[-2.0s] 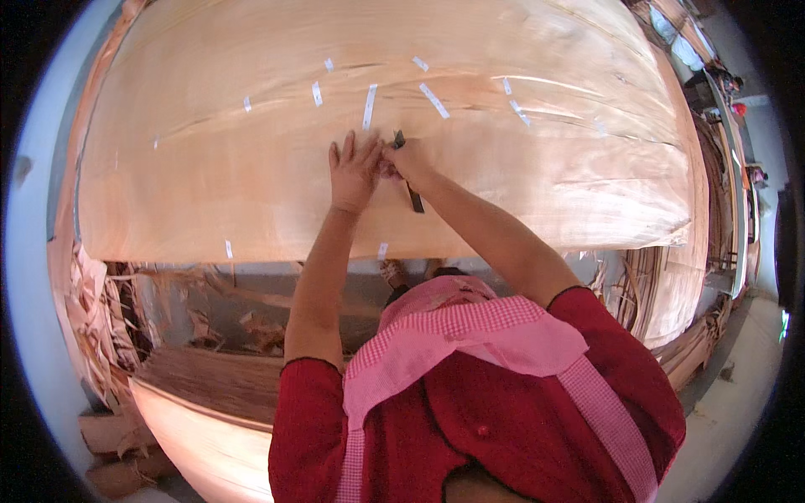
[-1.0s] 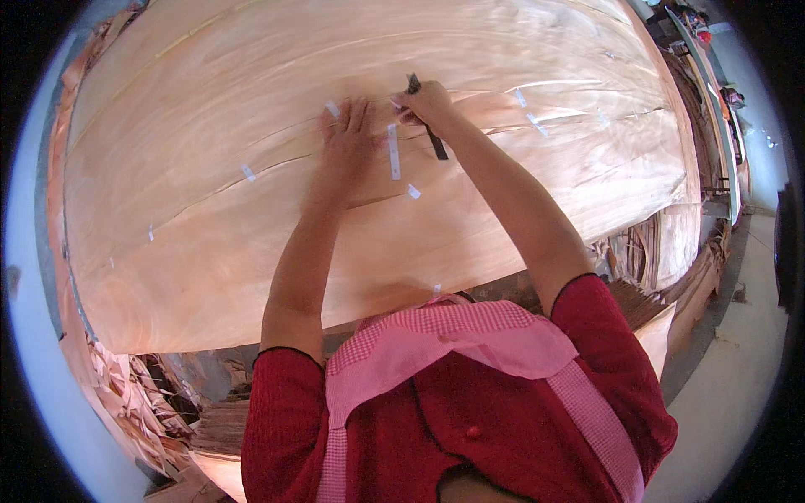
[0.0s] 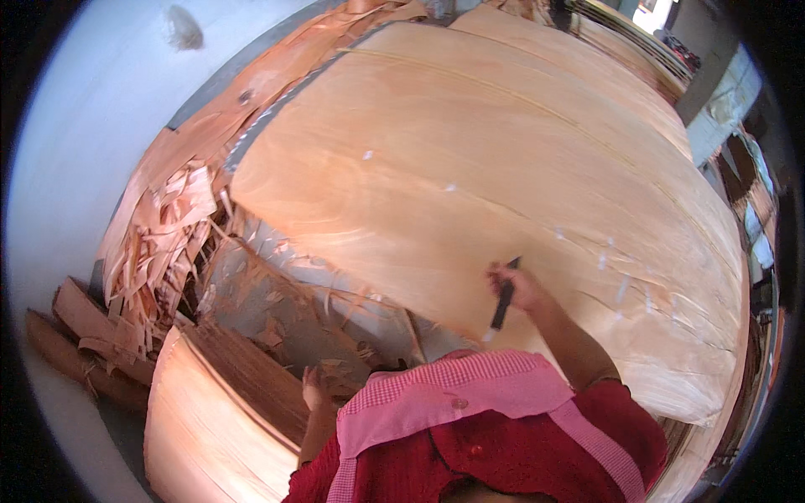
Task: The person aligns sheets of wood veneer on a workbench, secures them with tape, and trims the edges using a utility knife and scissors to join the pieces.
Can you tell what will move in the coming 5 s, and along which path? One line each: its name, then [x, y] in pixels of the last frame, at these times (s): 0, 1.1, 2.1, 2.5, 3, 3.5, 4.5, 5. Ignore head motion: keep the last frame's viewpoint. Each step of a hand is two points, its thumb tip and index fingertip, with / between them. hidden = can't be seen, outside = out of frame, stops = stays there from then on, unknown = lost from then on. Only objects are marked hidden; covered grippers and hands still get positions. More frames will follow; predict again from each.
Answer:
black utility knife: [506, 294] [290, 174] [282, 179] [276, 174] [319, 102] stops
white tape strip: hidden hidden hidden hidden hidden [337, 51] [358, 68] [325, 48]
left hand: [320, 376]/[316, 367] [174, 248]/[176, 246] [325, 95]/[339, 86] [338, 92]/[350, 90] [312, 96]/[319, 99] [310, 51]/[314, 57] [353, 65]/[359, 70] [324, 46]/[329, 50]
right hand: [499, 267]/[493, 266] [295, 175]/[307, 160] [286, 180]/[295, 185] [279, 175]/[284, 177] [318, 108]/[324, 102] [306, 85]/[314, 85] [316, 78]/[321, 79] [323, 53]/[333, 53]

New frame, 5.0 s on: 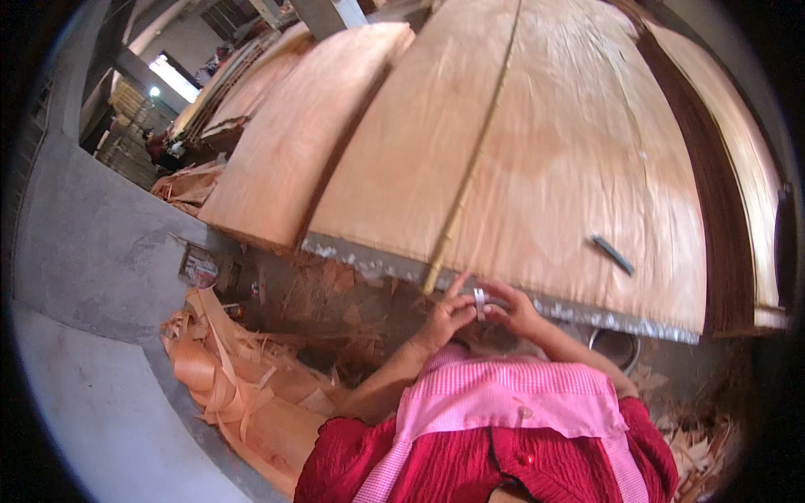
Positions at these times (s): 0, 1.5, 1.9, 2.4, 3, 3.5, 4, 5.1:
white tape strip: [479, 303] [501, 194] [473, 145] [468, 99] [475, 111] [543, 307] [569, 310] hidden
left hand: [471, 309]/[479, 297] [470, 106]/[467, 98] [458, 101]/[459, 96] [459, 98]/[464, 85] [457, 115]/[463, 106] [421, 225]/[427, 203] [325, 219]/[306, 220] [310, 210]/[307, 212]
right hand: [485, 309]/[482, 286] [513, 223]/[512, 227] [482, 152]/[482, 158] [468, 95]/[463, 97] [470, 118]/[469, 122] [540, 316]/[542, 319] [573, 309]/[571, 310] [621, 275]/[628, 266]

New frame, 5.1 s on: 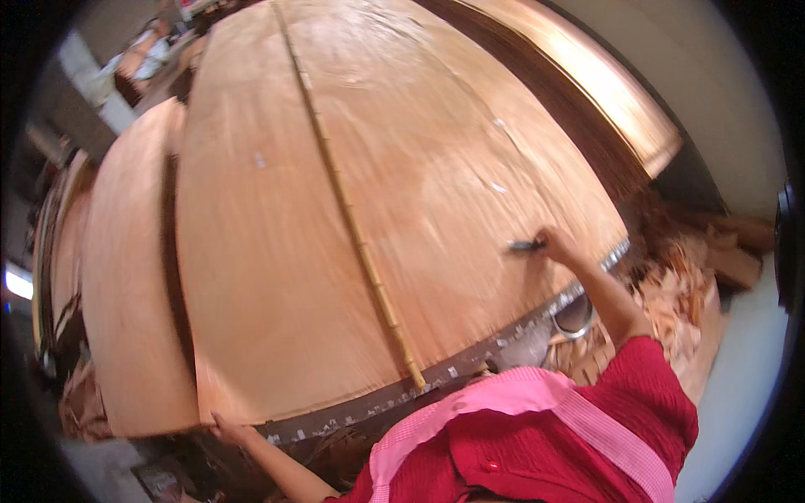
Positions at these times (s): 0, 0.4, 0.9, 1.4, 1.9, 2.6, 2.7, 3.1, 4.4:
black utility knife: [531, 245] [443, 261] [507, 228] [537, 272] [570, 256] [695, 184] [698, 177] [700, 153] [673, 157]
taped wood veneer sheet: [371, 176] [385, 165] [404, 167] [421, 160] [438, 154] [527, 125] [540, 124] [561, 94] [580, 107]
long bamboo pole: [332, 174] [332, 174] [393, 367] [439, 364] [544, 320] [673, 212] [682, 206] [692, 179] hidden
left hand: [211, 410]/[208, 409] [307, 326]/[307, 309] [419, 369]/[404, 376] [469, 389]/[452, 390] [567, 337]/[561, 326] [625, 249]/[608, 257] [620, 235]/[604, 242] [597, 187]/[598, 191] [632, 181]/[626, 180]
right hand: [540, 252]/[540, 240] [431, 268]/[432, 263] [483, 239]/[487, 243] [519, 278]/[517, 271] [550, 261]/[538, 255] [681, 182]/[679, 183] [685, 178]/[683, 179] [691, 154]/[689, 155] [669, 161]/[669, 162]

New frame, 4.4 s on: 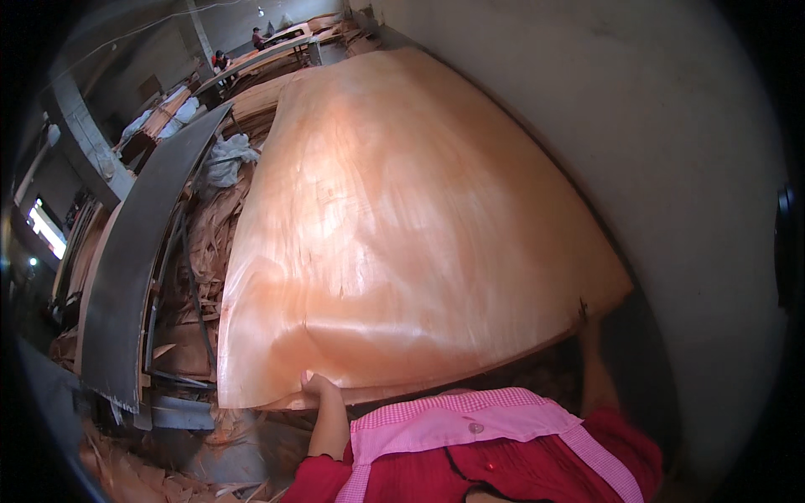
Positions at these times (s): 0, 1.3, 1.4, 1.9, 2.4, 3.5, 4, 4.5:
black utility knife: [584, 314] [583, 298] [581, 309] [573, 283] [594, 269] [670, 328] [570, 285] [535, 291]
taped wood veneer sheet: [396, 220] [410, 226] [418, 247] [411, 247] [434, 253] [418, 204] [395, 210] [366, 201]
long bamboo pole: hidden hidden hidden hidden hidden [598, 180] [476, 148] [441, 156]
left hand: [315, 374]/[306, 369] [315, 357]/[308, 354] [317, 362]/[312, 360] [321, 351]/[314, 348] [336, 336]/[328, 329] [430, 359]/[433, 346] [312, 366]/[295, 383] [303, 359]/[300, 366]
right hand: [577, 318]/[583, 318] [572, 303]/[578, 294] [574, 312]/[579, 303] [573, 285]/[577, 282] [585, 273]/[590, 270] [662, 329]/[669, 326] [569, 299]/[573, 285] [523, 300]/[525, 297]

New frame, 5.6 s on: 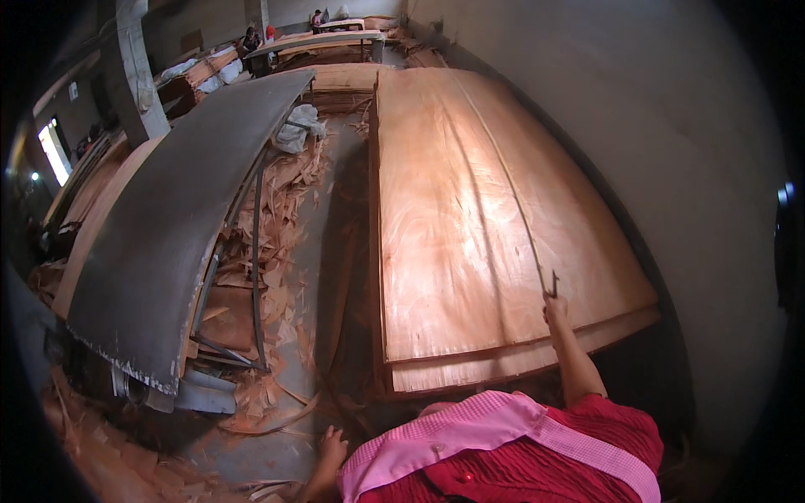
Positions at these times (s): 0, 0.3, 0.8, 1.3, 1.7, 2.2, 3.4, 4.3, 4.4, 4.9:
black utility knife: [553, 289] [502, 245] [452, 272] [272, 314] [154, 308] [104, 313] [70, 293] [70, 299] [70, 298] [69, 309]
long bamboo pole: [509, 179] [449, 168] [373, 186] [186, 220] [115, 250] [77, 273] [51, 260] [42, 264] stops
thin wrinkled wood veneer sheet: [101, 214] [101, 214] [101, 214] [101, 214] [101, 214] [101, 214] [101, 214] [101, 214] [101, 214] [79, 283]
left hand: [347, 442]/[341, 430] [333, 451]/[325, 445] [312, 474]/[305, 470] outside [173, 486]/[171, 481] [141, 494]/[141, 493] [67, 397]/[68, 397] [54, 322]/[55, 321] [55, 317]/[56, 316] [64, 314]/[65, 317]
right hand: [543, 291]/[542, 298] [494, 249]/[495, 255] [443, 266]/[446, 276] [262, 295]/[267, 305] [148, 306]/[151, 308] [101, 314]/[103, 316] [69, 297]/[69, 298] [69, 299]/[71, 303] [69, 299]/[71, 303] [68, 311]/[71, 312]

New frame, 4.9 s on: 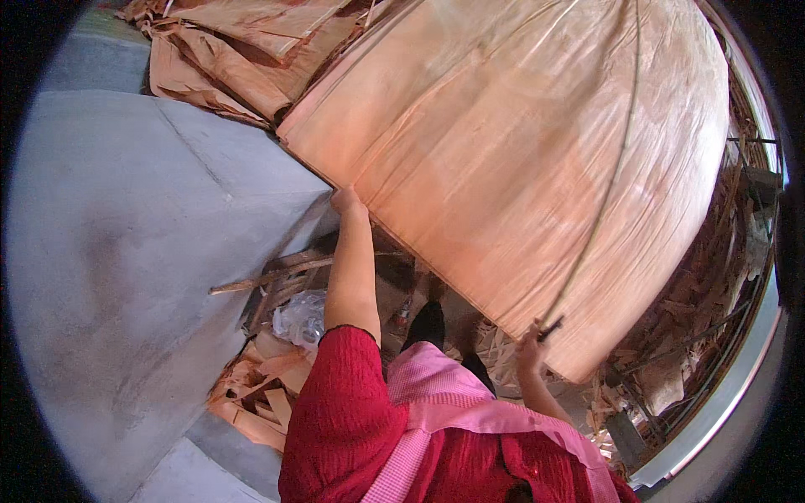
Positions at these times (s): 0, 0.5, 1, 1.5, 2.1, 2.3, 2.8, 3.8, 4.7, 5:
black utility knife: [548, 331] [535, 300] [575, 205] [604, 250] [630, 303] [628, 308] [639, 326] [614, 369] [564, 373] [571, 381]
long bamboo pole: [623, 157] [584, 118] [584, 118] [584, 118] [584, 118] [584, 118] [584, 118] [584, 118] [489, 326] [501, 401]
thin wrinkled wood veneer sheet: [528, 151] [527, 147] [555, 135] [567, 125] [566, 131] [560, 122] [553, 122] [567, 138] [543, 211] [578, 187]
left hand: [351, 182]/[347, 184] [357, 164]/[354, 165] [501, 249]/[513, 237] [465, 291]/[452, 282] [447, 269]/[443, 261] [449, 132]/[432, 104] [419, 72]/[407, 72] [386, 70]/[379, 63] [470, 315]/[460, 314] [460, 313]/[461, 293]
right hand: [535, 327]/[535, 323] [523, 304]/[523, 298] [551, 211]/[553, 220] [583, 250]/[580, 257] [612, 295]/[610, 299] [611, 303]/[611, 307] [626, 322]/[623, 322] [608, 361]/[605, 364] [562, 367]/[555, 370] [562, 380]/[564, 374]

